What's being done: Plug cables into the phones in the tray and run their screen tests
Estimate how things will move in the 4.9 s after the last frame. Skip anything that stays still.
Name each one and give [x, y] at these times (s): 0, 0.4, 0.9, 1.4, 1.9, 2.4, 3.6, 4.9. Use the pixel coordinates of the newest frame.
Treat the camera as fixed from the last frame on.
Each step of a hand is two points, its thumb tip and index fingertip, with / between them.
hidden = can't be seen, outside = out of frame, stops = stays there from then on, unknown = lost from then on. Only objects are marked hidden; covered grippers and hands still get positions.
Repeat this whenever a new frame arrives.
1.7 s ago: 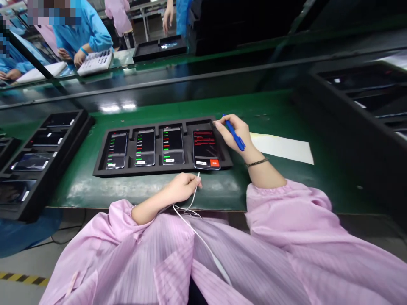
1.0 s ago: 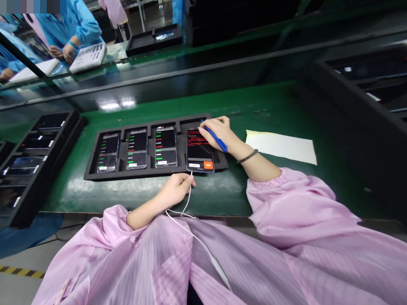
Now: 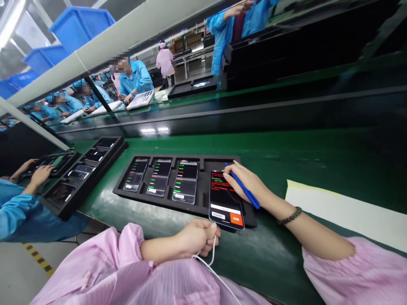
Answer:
blue pen: [244, 188] [246, 189] [268, 182] [274, 177] [274, 177] [277, 174] [281, 176] [275, 179]
white cable bundle: [210, 258] [209, 260] [186, 266] [183, 260] [183, 260] [183, 260] [190, 296] [149, 203]
left hand: [228, 220]/[216, 235] [216, 233]/[212, 231] [165, 246]/[181, 255] [159, 289]/[170, 290] [173, 294]/[190, 295] outside [183, 280]/[187, 287] [158, 202]/[147, 180]
right hand: [224, 173]/[226, 177] [222, 174]/[226, 177] [245, 165]/[255, 164] [252, 161]/[260, 162] [249, 159]/[261, 162] [257, 157]/[261, 161] [263, 159]/[262, 162] [252, 159]/[255, 160]

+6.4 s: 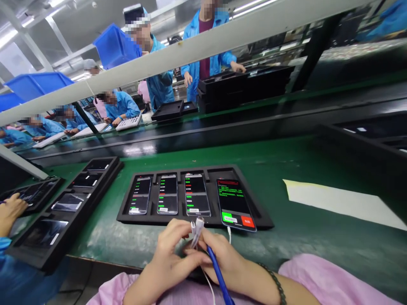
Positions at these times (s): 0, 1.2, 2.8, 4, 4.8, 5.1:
blue pen: [218, 273] [298, 230] [298, 232] [311, 235] [309, 226] [317, 224]
white cable bundle: [196, 233] [177, 205] [179, 199] [223, 237] [231, 241] [231, 240]
left hand: [207, 254]/[199, 239] [179, 201]/[172, 222] [175, 192]/[183, 205] [227, 239]/[207, 241] [228, 244]/[218, 248] [228, 243]/[220, 249]
right hand: [191, 253]/[191, 249] [264, 206]/[282, 222] [269, 202]/[263, 203] [249, 208]/[254, 210] [256, 221]/[265, 234] [253, 214]/[267, 224]

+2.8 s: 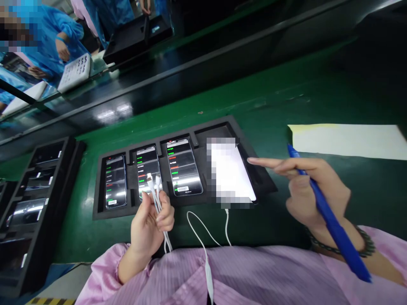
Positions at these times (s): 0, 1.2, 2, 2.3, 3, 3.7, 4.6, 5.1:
blue pen: [329, 216] [350, 218] [342, 201] [361, 200] [310, 181] [287, 174] hidden hidden
white cable bundle: [157, 199] [220, 226] [228, 222] [229, 223] [212, 241] [205, 233] outside [13, 263]
stacked black foam trays of phones: [32, 208] [32, 208] [32, 208] [32, 208] [32, 208] [32, 208] [32, 208] [41, 202]
left hand: [149, 190]/[165, 205] [225, 227]/[201, 237] [224, 225]/[214, 235] [225, 226]/[216, 236] [221, 237]/[204, 250] [218, 236]/[205, 244] outside [16, 241]/[15, 246]
right hand: [286, 175]/[272, 172] [254, 187]/[260, 185] [260, 196]/[272, 211] [257, 188]/[274, 199] [254, 161]/[230, 167] [252, 160]/[236, 164] unknown

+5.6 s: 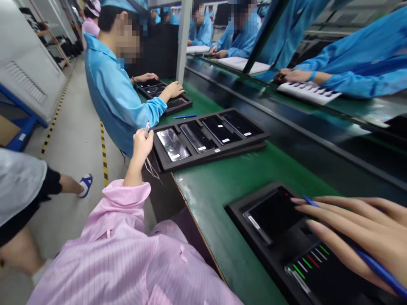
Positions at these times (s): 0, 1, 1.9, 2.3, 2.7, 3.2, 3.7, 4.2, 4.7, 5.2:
blue pen: [362, 253] [218, 146] [214, 138] [213, 139] [210, 138] [253, 135] [260, 123] [252, 117] [255, 117] [235, 131]
white cable bundle: [147, 136] [160, 153] [168, 141] [180, 135] [181, 135] [180, 136] [172, 129] [167, 126] stops
stacked black foam trays of phones: [207, 137] [211, 132] [218, 133] [216, 134] [213, 134] stops
left hand: [151, 131]/[151, 137] [163, 147]/[158, 157] [170, 138]/[168, 147] [178, 137]/[181, 141] [180, 137]/[181, 141] [181, 136]/[181, 141] [173, 129]/[174, 133] [167, 127]/[169, 130] [170, 127]/[171, 133] [168, 128]/[170, 133]
right hand: [307, 219]/[290, 210] [201, 132]/[197, 138] [206, 127]/[206, 132] [204, 126]/[203, 132] [205, 127]/[204, 129] [245, 128]/[240, 124] [252, 119]/[249, 116] [250, 116]/[250, 114] [249, 115]/[245, 116] [227, 123]/[224, 121]

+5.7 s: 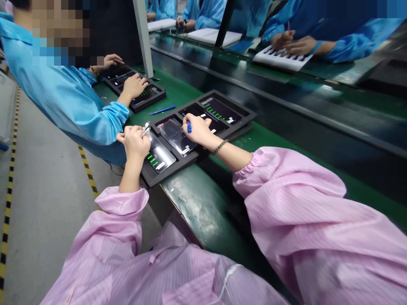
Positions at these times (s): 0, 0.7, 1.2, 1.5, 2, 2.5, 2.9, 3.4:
blue pen: [189, 126] hidden hidden hidden hidden hidden hidden outside
white cable bundle: [146, 130] [136, 128] [268, 282] outside outside outside outside outside
left hand: [143, 133]/[148, 138] [144, 130]/[137, 137] unknown
right hand: [184, 127]/[182, 128] outside outside outside unknown

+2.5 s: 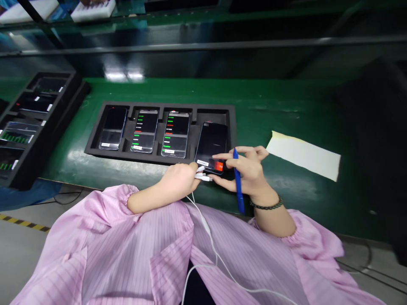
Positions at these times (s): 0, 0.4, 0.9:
blue pen: [238, 181] [251, 166] [151, 173]
white cable bundle: [200, 177] [182, 188] [77, 188]
smartphone with test screen: [212, 147] [213, 135] [213, 135]
left hand: [195, 175]/[191, 174] [193, 194]/[179, 201] [78, 184]/[82, 196]
right hand: [210, 171]/[226, 169] [218, 156]/[240, 159] [146, 159]/[147, 160]

